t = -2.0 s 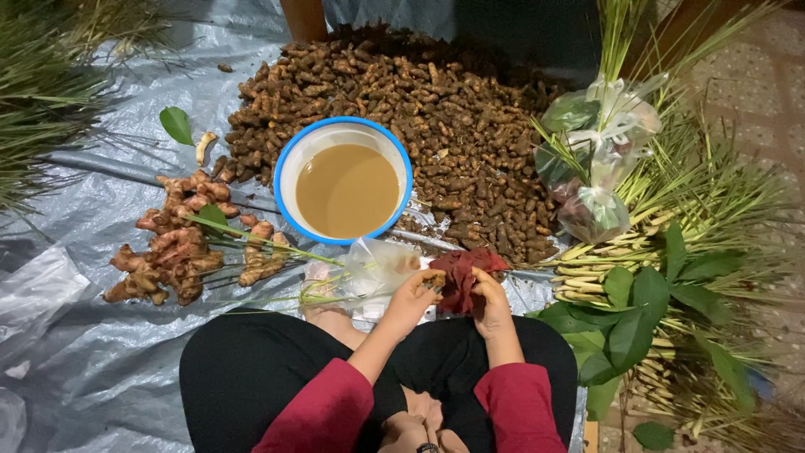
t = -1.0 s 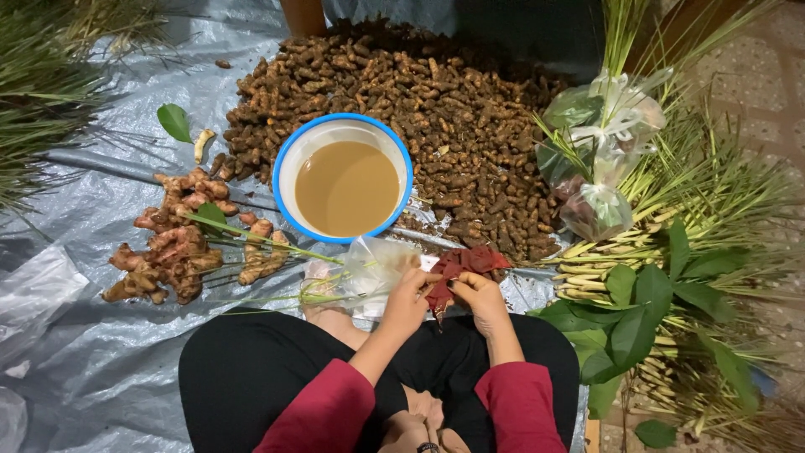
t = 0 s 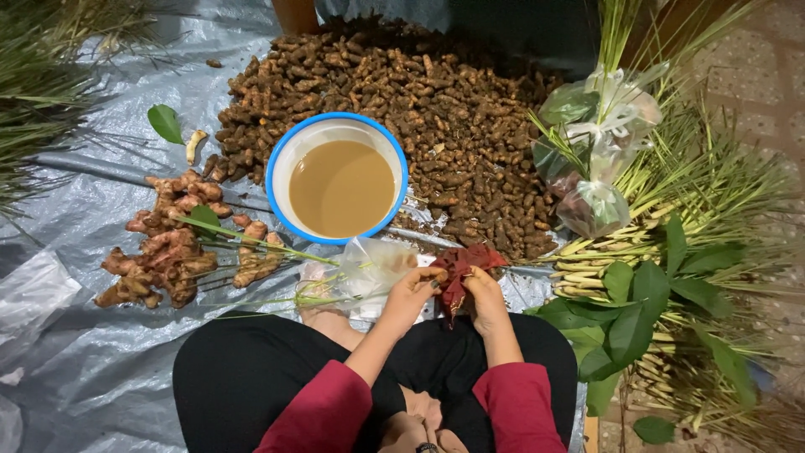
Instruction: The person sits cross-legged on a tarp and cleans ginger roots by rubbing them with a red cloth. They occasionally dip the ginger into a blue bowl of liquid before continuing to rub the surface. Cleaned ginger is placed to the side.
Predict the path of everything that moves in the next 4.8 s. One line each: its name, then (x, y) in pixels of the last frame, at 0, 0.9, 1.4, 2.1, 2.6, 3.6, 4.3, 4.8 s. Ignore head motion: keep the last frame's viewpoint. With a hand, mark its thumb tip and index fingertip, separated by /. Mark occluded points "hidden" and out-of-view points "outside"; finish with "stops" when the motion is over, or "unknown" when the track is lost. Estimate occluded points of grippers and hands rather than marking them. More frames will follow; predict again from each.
right hand: (464, 283)/(458, 271) (448, 288)/(450, 285) (445, 288)/(445, 282) (462, 277)/(462, 265) (453, 279)/(455, 268) (448, 286)/(450, 284) (457, 284)/(456, 281) (457, 280)/(460, 270)

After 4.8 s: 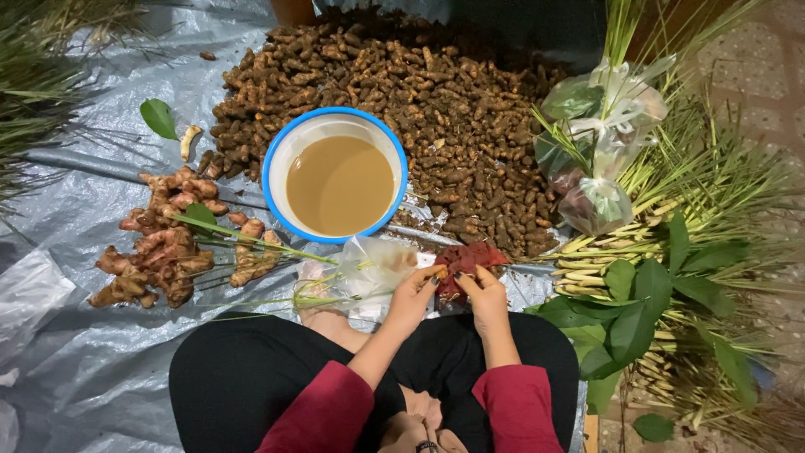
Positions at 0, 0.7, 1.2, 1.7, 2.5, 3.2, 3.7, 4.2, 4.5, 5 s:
small ginger root: (438, 273) (438, 277) (435, 282) (435, 278) (437, 279) (443, 288) (446, 289) (432, 277) (433, 277) (441, 276)
left hand: (433, 278)/(438, 266) (430, 283)/(441, 269) (432, 282)/(440, 270) (434, 282)/(439, 269) (431, 278)/(437, 277) (436, 287)/(445, 281) (443, 289)/(447, 285) (424, 266)/(429, 274) (431, 272)/(433, 276) (434, 274)/(435, 279)
right hand: (456, 276)/(459, 266) (454, 279)/(452, 272) (451, 283)/(449, 275) (452, 280)/(449, 276) (452, 281)/(452, 268) (455, 285)/(453, 281) (466, 287)/(464, 285) (470, 277)/(473, 272) (465, 277)/(468, 268) (456, 278)/(458, 269)

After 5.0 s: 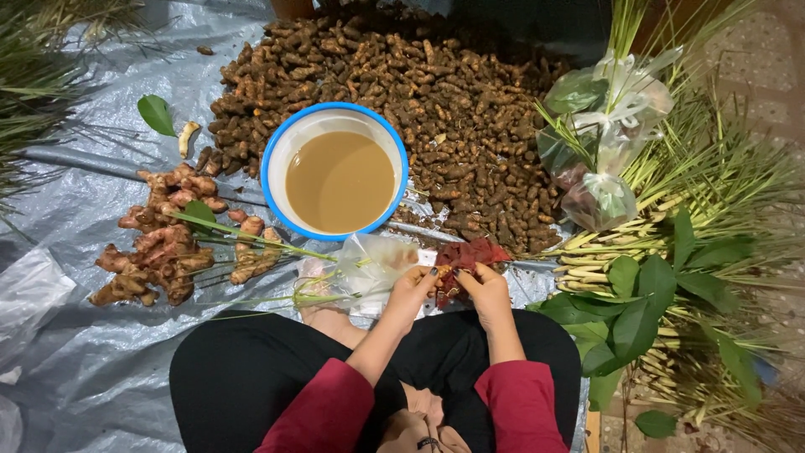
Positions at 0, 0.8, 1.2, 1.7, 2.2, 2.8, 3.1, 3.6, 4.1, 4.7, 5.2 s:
small ginger root: (441, 273) (437, 275) (441, 282) (445, 286) (446, 282) (336, 236) (337, 236) (360, 253) (377, 267) hidden hidden
clear plastic bag: (374, 263) (374, 263) (374, 263) (374, 263) (374, 263) (374, 263) (363, 273) (383, 266) (393, 263) (394, 259) (398, 267)
few lemongrass stalks: (293, 269) (293, 269) (293, 269) (293, 269) (293, 269) (293, 269) (293, 269) (274, 257) (273, 265) (281, 262) (293, 288)
left hand: (434, 270)/(436, 275) (434, 274)/(433, 278) (441, 283)/(441, 283) (439, 284)/(440, 289) (441, 278)/(438, 286) (341, 239)/(341, 235) (342, 243)/(340, 236) (358, 260)/(360, 253) (381, 276)/(379, 265) (375, 271)/(373, 241) (370, 283)/(367, 267)
right hand: (457, 275)/(459, 266) (448, 278)/(446, 272) (454, 283)/(456, 284) (481, 269)/(479, 269) (468, 267)/(477, 263) (483, 265)/(494, 252) (388, 276)/(402, 256) (422, 256)/(425, 247) (428, 256)/(431, 257) (431, 258)/(431, 257) (444, 250)/(446, 248)

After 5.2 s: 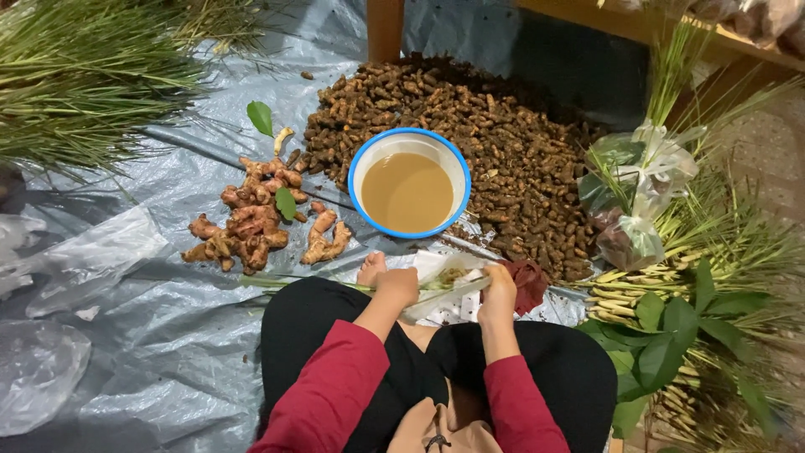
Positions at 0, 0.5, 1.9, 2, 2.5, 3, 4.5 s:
red cloth: (527, 284) (527, 284) (513, 289) (512, 289) (502, 289) (509, 293) (521, 304)
clear plastic bag: (448, 278) (440, 267) (443, 265) (444, 267) (443, 273) (453, 271) (433, 299)
few lemongrass stalks: (346, 286) (341, 267) (340, 283) (339, 285) (331, 285) (339, 284) (338, 318)
left hand: (413, 293)/(410, 280) (405, 257)/(410, 252) (412, 265)/(426, 245) (414, 266)/(427, 246) (419, 270)/(431, 254) (433, 268)/(444, 250) (485, 266)/(497, 258)
right hand: (486, 273)/(487, 271) (460, 281)/(462, 262) (541, 282)/(545, 286) (544, 281)/(545, 287) (520, 288)/(521, 282) (522, 283)/(525, 277) (517, 234)/(520, 222)

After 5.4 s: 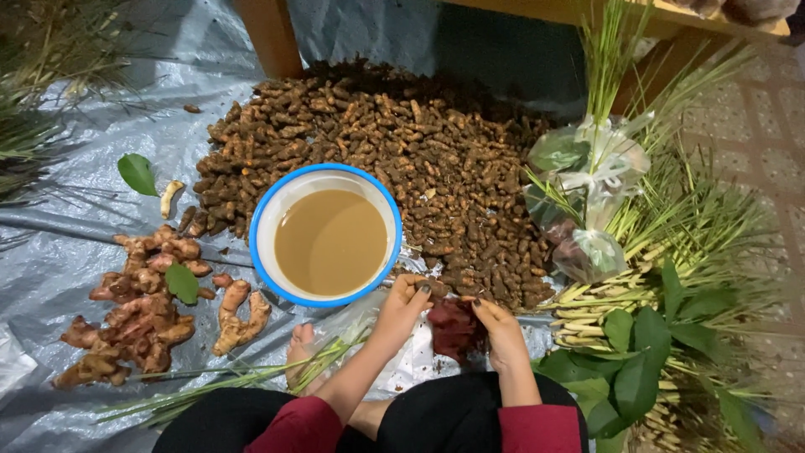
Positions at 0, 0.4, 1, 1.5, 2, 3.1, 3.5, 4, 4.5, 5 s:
red cloth: (455, 327) (463, 317) (471, 317) (478, 316) (479, 312) (473, 316) (480, 312) stops
small ginger root: (434, 288) (440, 321) (438, 320) (448, 318) (452, 316) (446, 313) (451, 318) (449, 316) (450, 320) (446, 322)
left hand: (427, 288)/(428, 285) (443, 320)/(442, 311) (444, 331)/(435, 306) (452, 329)/(446, 303) (449, 323)/(447, 299) (442, 324)/(445, 297) (451, 333)/(452, 310) (445, 330)/(446, 310) (446, 334)/(450, 317) (443, 333)/(446, 318)
right hand: (474, 306)/(466, 299) (477, 305)/(476, 311) (472, 338)/(469, 320) (456, 324)/(463, 304) (455, 316)/(458, 309) (474, 315)/(473, 311) (456, 316)/(462, 310) (453, 318)/(459, 305) (450, 321)/(459, 328) (449, 321)/(452, 315)

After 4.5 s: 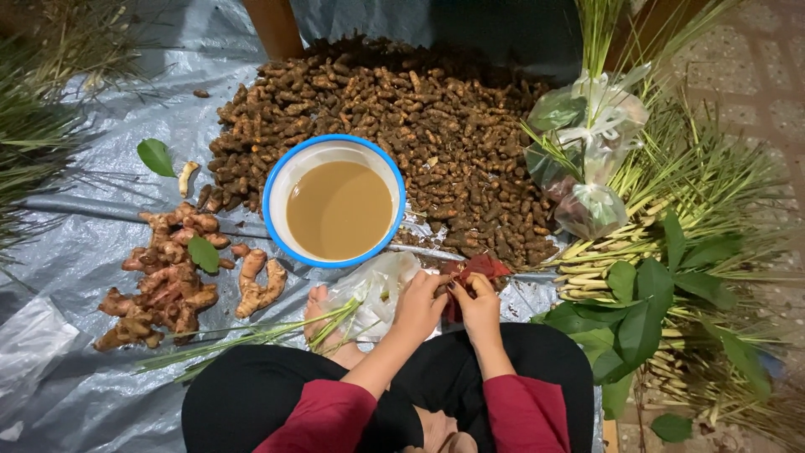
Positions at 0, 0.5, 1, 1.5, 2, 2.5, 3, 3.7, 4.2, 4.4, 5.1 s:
right hand: (450, 285)/(459, 291) (449, 284)/(451, 279) (471, 273)/(474, 265) (465, 287)/(464, 273) (454, 282)/(458, 271) (454, 285)/(454, 275) stops

